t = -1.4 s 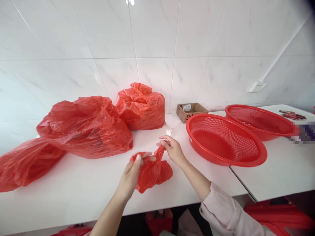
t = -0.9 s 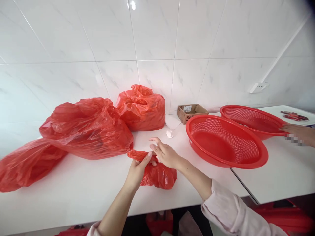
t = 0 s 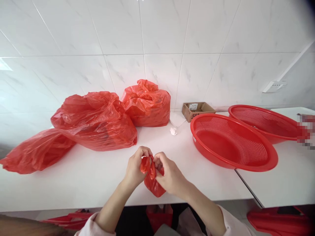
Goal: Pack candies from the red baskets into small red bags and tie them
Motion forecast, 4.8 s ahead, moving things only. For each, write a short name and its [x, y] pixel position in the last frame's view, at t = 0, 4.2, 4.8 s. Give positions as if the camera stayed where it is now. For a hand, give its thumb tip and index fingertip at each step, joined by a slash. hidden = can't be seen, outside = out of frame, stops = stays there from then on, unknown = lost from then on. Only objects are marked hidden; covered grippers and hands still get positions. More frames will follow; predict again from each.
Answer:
left hand: [150, 160]/[147, 159] [226, 135]/[216, 130] [146, 134]/[144, 134]

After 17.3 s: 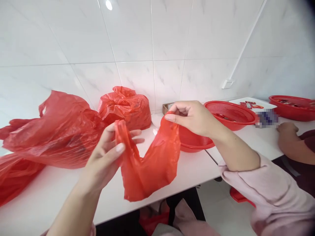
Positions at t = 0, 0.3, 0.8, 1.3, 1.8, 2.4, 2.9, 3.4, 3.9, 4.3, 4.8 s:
small red plastic bag: [149, 167] [141, 179] [137, 166] [141, 169] [140, 170] [146, 180] [147, 183] [149, 178] [142, 169] [145, 179] [146, 183]
left hand: [125, 144]/[126, 126] [152, 143]/[147, 147] [140, 139]/[143, 144] [131, 150]/[140, 145] [106, 183]/[113, 179] [141, 167]/[140, 166] [136, 162]/[137, 170] [141, 161]/[136, 172] [141, 167]/[133, 170] [134, 168]/[127, 172] [137, 168]/[137, 168]
right hand: [165, 118]/[168, 122] [126, 139]/[131, 139] [142, 148]/[142, 150] [140, 146]/[134, 146] [160, 146]/[161, 150] [123, 160]/[122, 161] [137, 151]/[134, 152] [143, 143]/[145, 141] [148, 165]/[142, 155] [148, 170]/[138, 162] [140, 160]/[136, 160]

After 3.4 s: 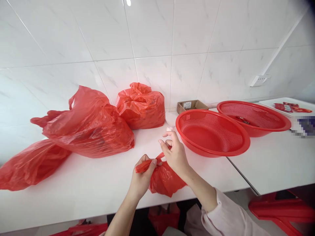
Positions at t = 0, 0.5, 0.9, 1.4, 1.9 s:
small red plastic bag: [165, 178] [158, 168] [161, 178] [161, 182] [153, 190]
left hand: [157, 160]/[151, 170] [157, 165]/[149, 168] [149, 165]/[142, 169] [152, 166]/[153, 166] [152, 169]/[155, 165]
right hand: [160, 141]/[161, 140] [164, 164]/[158, 154] [163, 170]/[153, 160] [155, 158]/[151, 158] [157, 171]/[155, 170]

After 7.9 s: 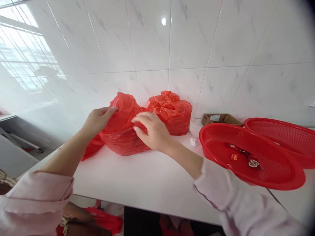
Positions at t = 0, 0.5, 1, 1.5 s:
small red plastic bag: hidden [79, 92] [146, 154] [182, 174]
left hand: [117, 107]/[116, 112] [51, 81]/[50, 73] [126, 150]/[127, 148] [144, 165]/[142, 165]
right hand: [136, 128]/[131, 123] [121, 133]/[128, 131] [164, 136]/[149, 141] [219, 182]/[217, 162]

